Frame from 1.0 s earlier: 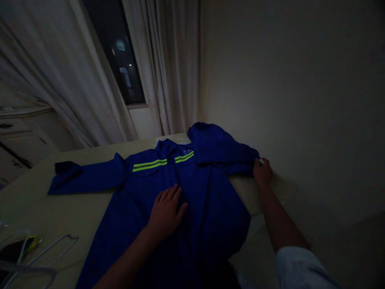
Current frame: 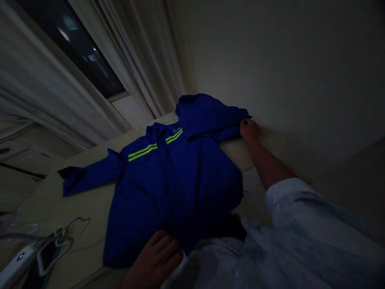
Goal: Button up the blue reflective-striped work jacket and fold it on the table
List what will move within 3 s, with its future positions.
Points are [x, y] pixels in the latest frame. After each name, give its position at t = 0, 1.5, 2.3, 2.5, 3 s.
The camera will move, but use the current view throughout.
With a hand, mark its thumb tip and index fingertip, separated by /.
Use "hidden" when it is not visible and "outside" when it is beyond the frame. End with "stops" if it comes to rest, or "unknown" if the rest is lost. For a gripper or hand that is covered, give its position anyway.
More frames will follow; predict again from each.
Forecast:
blue work jacket with reflective stripes: [168, 185] [172, 178] [170, 178] [170, 178] [169, 175]
left hand: [179, 253]/[184, 254] [168, 190]/[166, 194] [177, 207]/[166, 193] [181, 205]/[180, 187] [176, 181]/[173, 175]

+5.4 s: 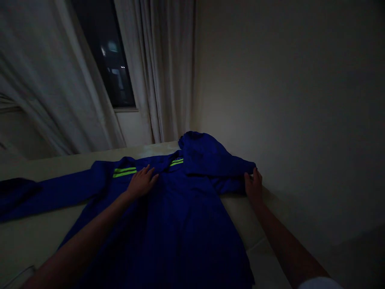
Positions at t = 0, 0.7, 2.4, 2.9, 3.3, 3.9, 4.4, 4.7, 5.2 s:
blue work jacket with reflective stripes: [159, 221] [145, 220] [153, 220] [149, 220] [154, 215] [153, 219] [150, 236] [153, 233] [157, 277]
left hand: [156, 176]/[152, 168] [113, 188]/[107, 181] unknown
right hand: [246, 174]/[254, 167] [113, 171]/[115, 158] [189, 175]/[182, 168] [187, 177]/[181, 171] [195, 162]/[190, 163] [183, 172]/[184, 171] [195, 161]/[194, 163] [221, 213]/[227, 211] [265, 271]/[254, 237]

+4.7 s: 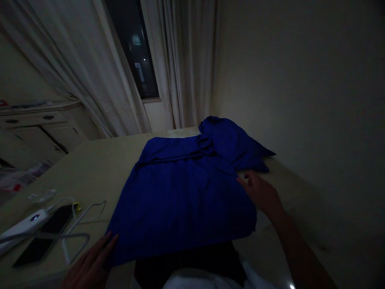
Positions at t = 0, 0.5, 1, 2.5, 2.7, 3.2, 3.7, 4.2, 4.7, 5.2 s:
blue work jacket with reflective stripes: [182, 193] [189, 214] [172, 159] [173, 215] [176, 213] [242, 124] [233, 145] [218, 148] [189, 162] [170, 152]
folded blue work trousers: [236, 143] [236, 143] [236, 143] [236, 143] [236, 143] [236, 143] [236, 143] [235, 145] [233, 149] [202, 141]
right hand: [238, 179]/[244, 180] [274, 217]/[268, 200] [230, 123]/[230, 124] [235, 198]/[234, 193] [249, 205]/[247, 197] [254, 69]/[265, 63] [252, 143]/[258, 148] [233, 152]/[236, 154] [216, 177]/[216, 177] [205, 152]/[208, 150]

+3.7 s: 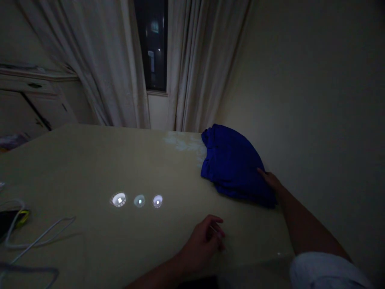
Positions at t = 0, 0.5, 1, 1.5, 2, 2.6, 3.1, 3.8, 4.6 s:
blue work jacket with reflective stripes: [236, 165] [219, 166] [184, 179] [165, 160] [108, 140] [110, 137] [200, 193] [195, 165] [186, 216]
folded blue work trousers: [206, 138] [227, 163] [249, 189] [214, 163] [111, 158] [102, 147] stops
left hand: [222, 235]/[222, 223] [215, 227]/[218, 213] [207, 209]/[206, 186] [158, 179]/[169, 165] [143, 186]/[145, 170] [141, 184]/[143, 169] [134, 175]/[126, 170] [150, 136]/[148, 133] [164, 219]/[168, 199]
right hand: [257, 168]/[263, 174] [236, 175]/[238, 177] [215, 209]/[214, 207] [204, 168]/[208, 165] [150, 140]/[158, 144] [159, 134]/[160, 134] [248, 177]/[244, 182] [245, 154]/[246, 154] [172, 175]/[177, 162]

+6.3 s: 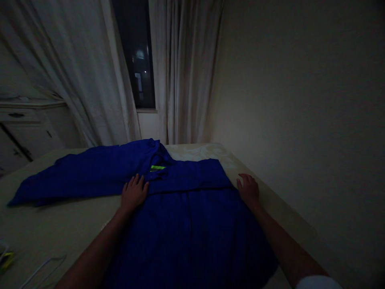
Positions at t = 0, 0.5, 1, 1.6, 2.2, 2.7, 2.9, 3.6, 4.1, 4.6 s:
blue work jacket with reflective stripes: [189, 218] [183, 218] [187, 217] [183, 209] [184, 213] [183, 216] [183, 214] [185, 214] [186, 211] [189, 215]
left hand: [146, 180]/[141, 174] [141, 185]/[141, 177] [143, 187]/[142, 177] [142, 186]/[142, 178] [143, 185]/[143, 177] [143, 186]/[143, 178] [150, 186]/[159, 176] [180, 175]/[183, 168] [181, 172]/[185, 169] [185, 169]/[183, 163]
right hand: [239, 179]/[238, 175] [167, 183]/[167, 184] [266, 157]/[263, 157] [191, 141]/[191, 134] [185, 166]/[187, 164] [185, 167]/[186, 166] [186, 165]/[187, 166] [184, 168]/[183, 168] [187, 167]/[184, 166] [194, 258]/[194, 257]

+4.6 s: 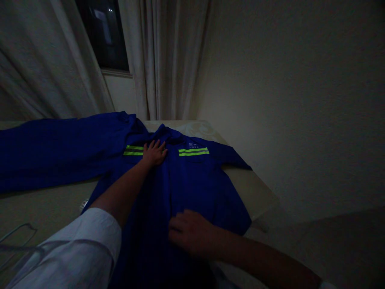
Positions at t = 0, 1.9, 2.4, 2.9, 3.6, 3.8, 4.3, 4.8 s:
blue work jacket with reflective stripes: [170, 197] [160, 229] [166, 201] [167, 189] [170, 183] [170, 182] stops
right hand: [174, 239]/[174, 238] [173, 203]/[173, 203] [171, 140]/[170, 140] [171, 139]/[173, 138] [175, 142]/[177, 138] [185, 137]/[181, 132] [178, 145]/[179, 136] [186, 134]/[185, 129]

